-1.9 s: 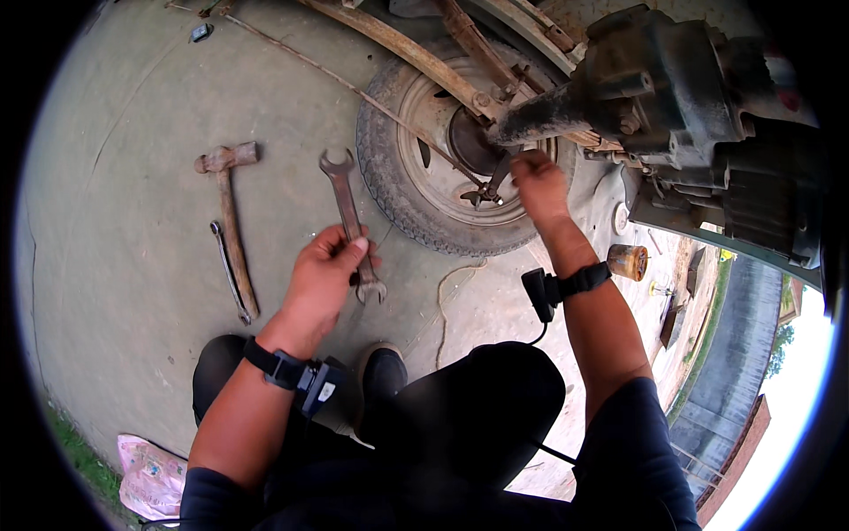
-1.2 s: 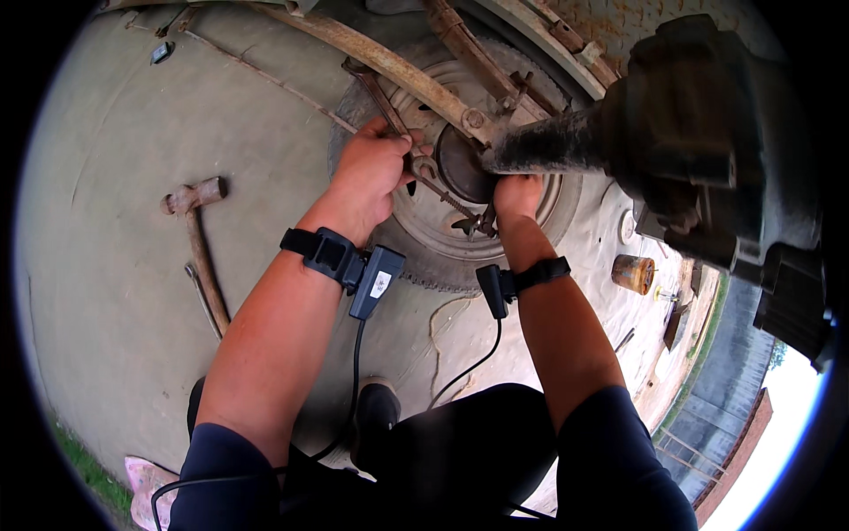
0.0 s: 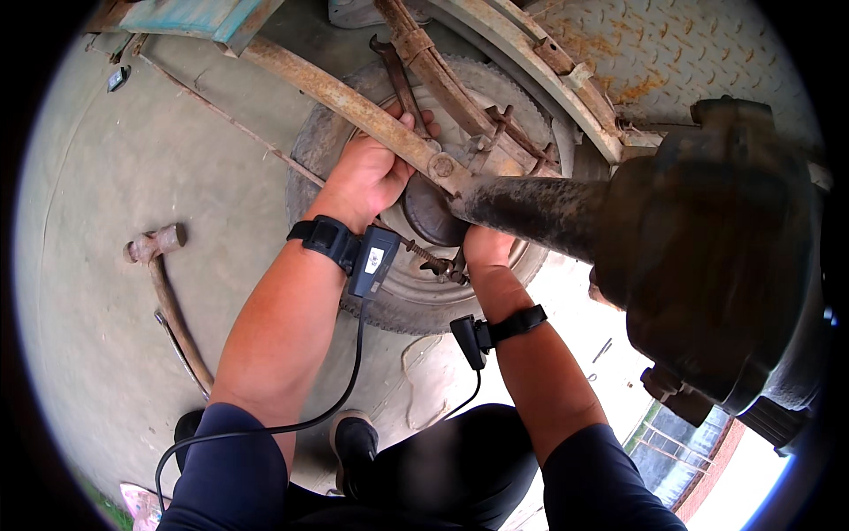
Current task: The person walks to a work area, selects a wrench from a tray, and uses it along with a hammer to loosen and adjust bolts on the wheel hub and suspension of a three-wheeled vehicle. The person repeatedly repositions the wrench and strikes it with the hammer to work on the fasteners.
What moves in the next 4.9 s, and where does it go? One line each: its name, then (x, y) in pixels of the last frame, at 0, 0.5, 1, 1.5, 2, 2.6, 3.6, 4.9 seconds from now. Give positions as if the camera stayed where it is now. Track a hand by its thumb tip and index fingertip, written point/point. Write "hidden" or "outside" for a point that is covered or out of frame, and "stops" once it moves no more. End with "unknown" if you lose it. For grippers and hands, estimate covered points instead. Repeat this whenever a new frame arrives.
rusty double open-end wrench: (409, 101) (419, 107) (420, 109) (418, 105) (413, 104) (401, 103) (369, 211) (231, 360)
left hand: (406, 113)/(415, 105) (413, 117)/(430, 120) (415, 120)/(429, 123) (414, 129)/(428, 130) (415, 131)/(426, 130) (410, 126)/(414, 125) (382, 268)/(384, 248) (207, 386)/(214, 373)

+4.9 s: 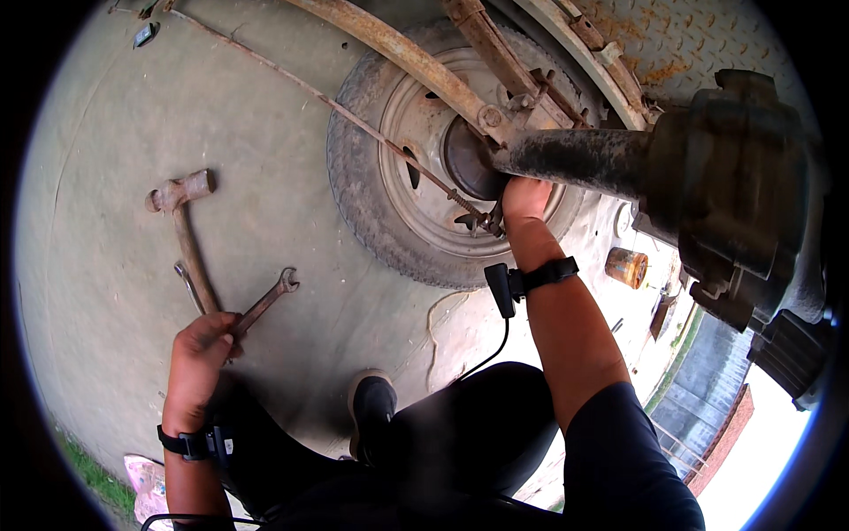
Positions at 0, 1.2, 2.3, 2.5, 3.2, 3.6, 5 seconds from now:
rusty double open-end wrench: (256, 311) (293, 314) stops
shiny silver combination wrench: (192, 295) (202, 313) (173, 298) (174, 293) (352, 173) (483, 46) (512, 58)
left hand: (228, 339)/(236, 326) (202, 306)/(194, 311) (177, 296)/(178, 301) (173, 286)/(177, 285) (297, 169)/(287, 155) outside (552, 14)/(549, 20)

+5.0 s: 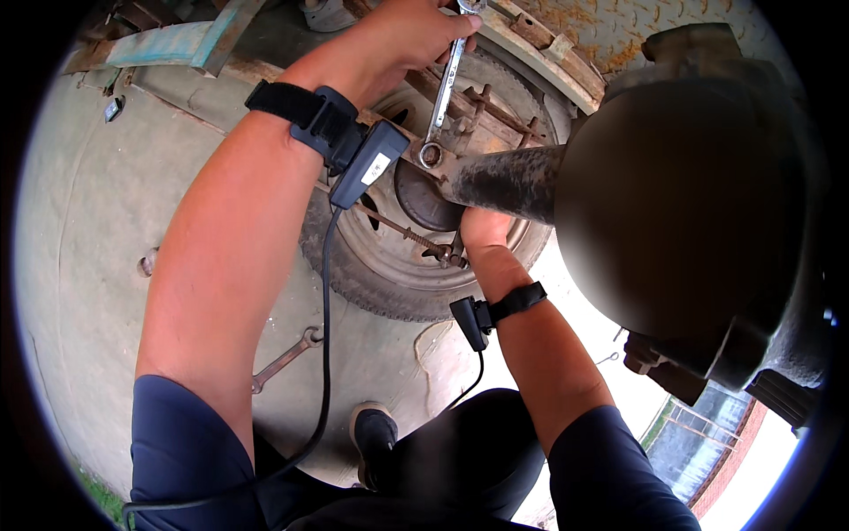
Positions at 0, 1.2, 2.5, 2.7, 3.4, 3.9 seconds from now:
shiny silver combination wrench: (448, 80) (500, 119) (500, 141) (497, 144) (468, 145) (454, 141)
left hand: (479, 22)/(478, 30) (535, 117)/(537, 97) (420, 172)/(427, 144) (430, 167)/(430, 146) (428, 161)/(425, 142) (431, 151)/(427, 131)
right hand: (476, 187)/(478, 168) (475, 188)/(482, 170) (475, 180)/(481, 157) (475, 179)/(481, 157) (489, 171)/(492, 150) (581, 122)/(558, 103)

